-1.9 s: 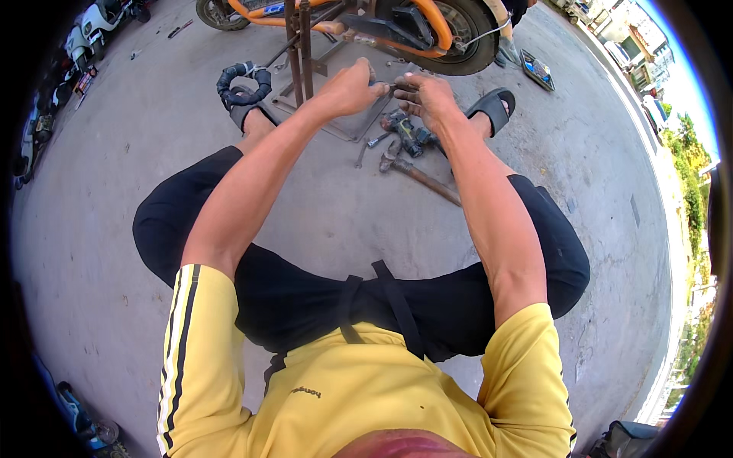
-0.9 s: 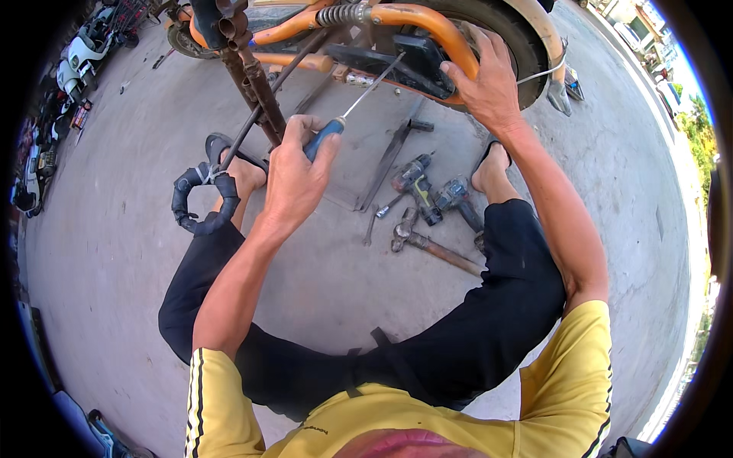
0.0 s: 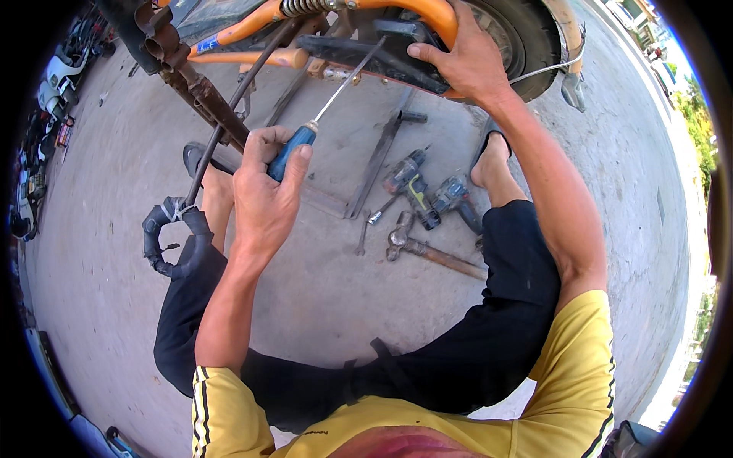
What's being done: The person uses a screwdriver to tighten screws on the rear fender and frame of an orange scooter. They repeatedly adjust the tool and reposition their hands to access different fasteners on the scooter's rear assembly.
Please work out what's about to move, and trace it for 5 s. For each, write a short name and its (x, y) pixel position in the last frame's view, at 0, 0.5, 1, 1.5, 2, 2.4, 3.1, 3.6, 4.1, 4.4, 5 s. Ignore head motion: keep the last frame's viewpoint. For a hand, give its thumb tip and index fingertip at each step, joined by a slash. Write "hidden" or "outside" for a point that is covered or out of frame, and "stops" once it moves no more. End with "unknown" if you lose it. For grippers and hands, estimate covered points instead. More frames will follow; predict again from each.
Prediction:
left hand: (304, 148)/(287, 138) (299, 128)/(306, 132) (307, 140)/(306, 138) (314, 151)/(305, 122) (305, 137)/(303, 130) (302, 136)/(311, 137) (310, 139)/(305, 137) (313, 136)/(301, 117) (316, 138)/(302, 126) (316, 134)/(302, 123) (320, 134)/(307, 131)

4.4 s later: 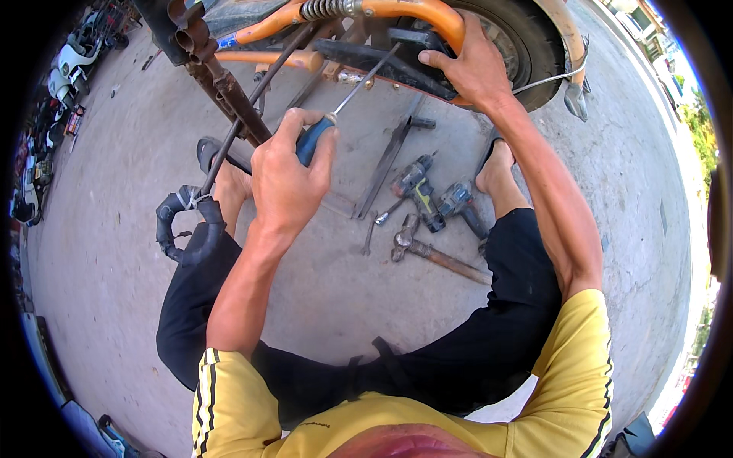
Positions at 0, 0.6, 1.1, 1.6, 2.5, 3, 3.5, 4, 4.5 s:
left hand: (332, 135)/(319, 124) (336, 135)/(324, 132) (328, 127)/(314, 123) (330, 132)/(319, 136) (317, 128)/(302, 132) (329, 148)/(313, 129) (329, 136)/(319, 123) (331, 132)/(312, 131) (347, 143)/(328, 140)
right hand: (426, 55)/(455, 14) (427, 53)/(451, 16) (426, 53)/(458, 11) (426, 53)/(457, 14) (419, 60)/(448, 12) (366, 66)/(351, 78) (427, 54)/(440, 24) (432, 39)/(442, 15) (427, 56)/(441, 27)

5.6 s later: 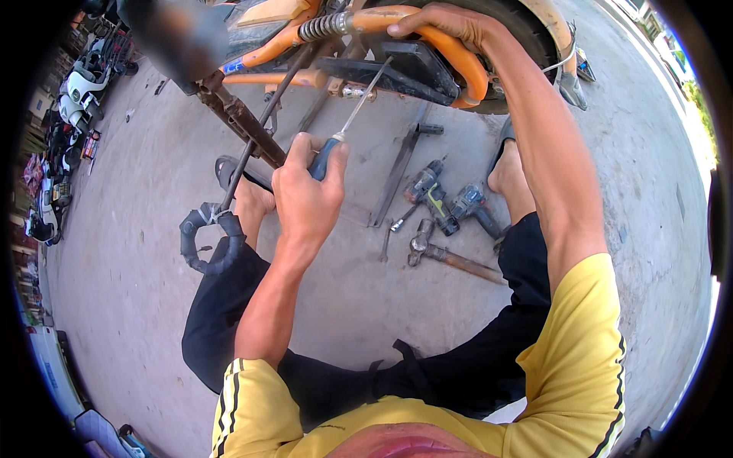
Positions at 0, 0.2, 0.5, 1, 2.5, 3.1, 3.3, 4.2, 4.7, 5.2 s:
left hand: (343, 149)/(327, 153) (336, 145)/(326, 157) (334, 141)/(333, 159) (332, 157)/(315, 153) (339, 153)/(321, 143) (330, 139)/(325, 145) (324, 138)/(315, 139) (331, 155)/(316, 143) (328, 139)/(320, 158) (332, 147)/(311, 147)
right hand: (393, 39)/(369, 26) (391, 39)/(359, 22) (393, 34)/(371, 27) (394, 41)/(393, 36) (397, 41)/(396, 33) (395, 40)/(401, 34) (407, 37)/(419, 21) (399, 74)/(403, 70) (400, 29)/(426, 25) (376, 25)/(385, 28)

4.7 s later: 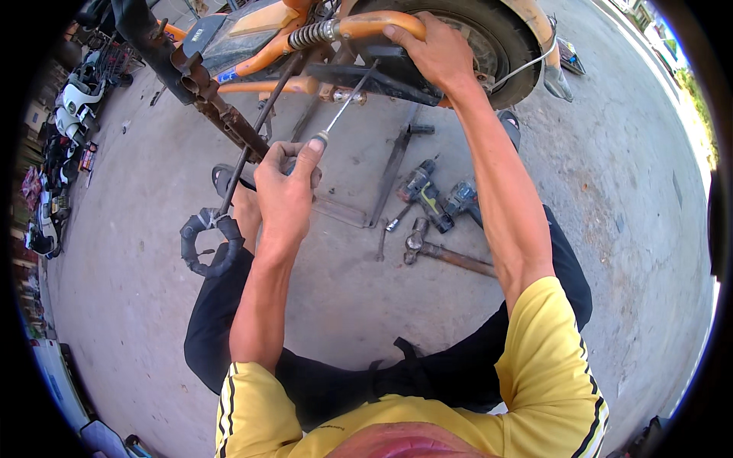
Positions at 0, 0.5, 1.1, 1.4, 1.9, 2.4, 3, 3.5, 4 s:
left hand: (320, 141)/(314, 159) (324, 148)/(304, 148) (314, 138)/(315, 144) (293, 141)/(299, 136) (324, 165)/(302, 154) (324, 160)/(302, 163) (323, 143)/(301, 143) (325, 149)/(326, 163) (291, 149)/(297, 144)
right hand: (386, 33)/(411, 28) (363, 31)/(372, 32) (369, 34)/(370, 26) (373, 74)/(393, 55) (334, 97)/(326, 102) (368, 24)/(371, 23) (371, 33)/(376, 37) (370, 37)/(364, 26) (319, 126)/(309, 143)

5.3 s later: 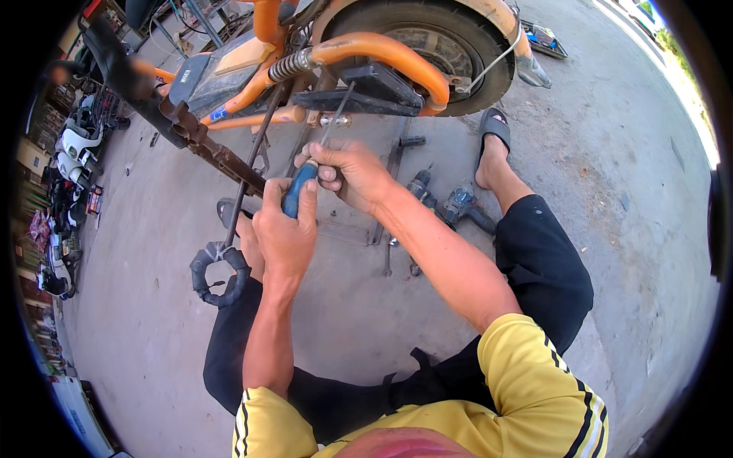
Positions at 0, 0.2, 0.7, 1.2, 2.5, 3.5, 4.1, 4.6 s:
left hand: (308, 184)/(294, 194) (290, 173)/(301, 193) (307, 178)/(298, 199) (315, 186)/(297, 193) (311, 183)/(288, 190) (320, 188)/(301, 173) (310, 176)/(297, 176) (299, 168)/(302, 179)
right hand: (314, 144)/(305, 155) (316, 134)/(308, 140) (318, 134)/(312, 143) (320, 138)/(315, 145) (320, 127)/(316, 132) (326, 42)/(336, 60) (328, 47)/(336, 57) (328, 56)/(340, 62)

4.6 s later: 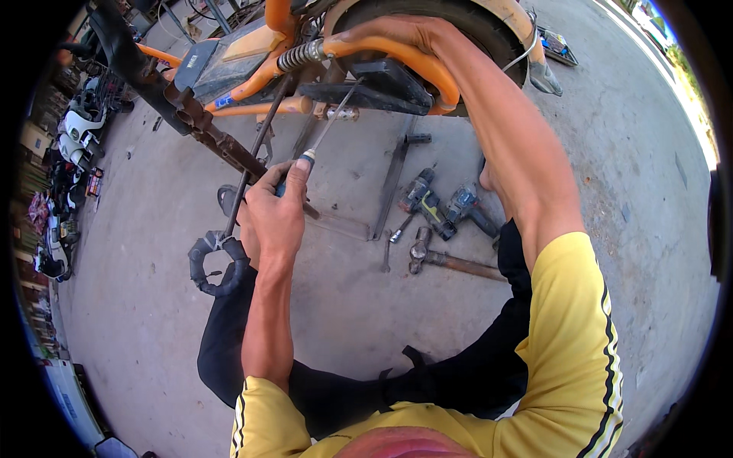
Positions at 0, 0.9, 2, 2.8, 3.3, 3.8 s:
left hand: (302, 160)/(305, 171) (324, 179)/(305, 172) (301, 168)/(296, 175) (303, 156)/(310, 167) (276, 167)/(285, 175) (307, 190)/(291, 181)
right hand: (337, 47)/(349, 54) (342, 46)/(352, 50) (340, 46)/(347, 62) (354, 43)/(371, 39) (347, 91)/(337, 99) (363, 85)/(363, 90)

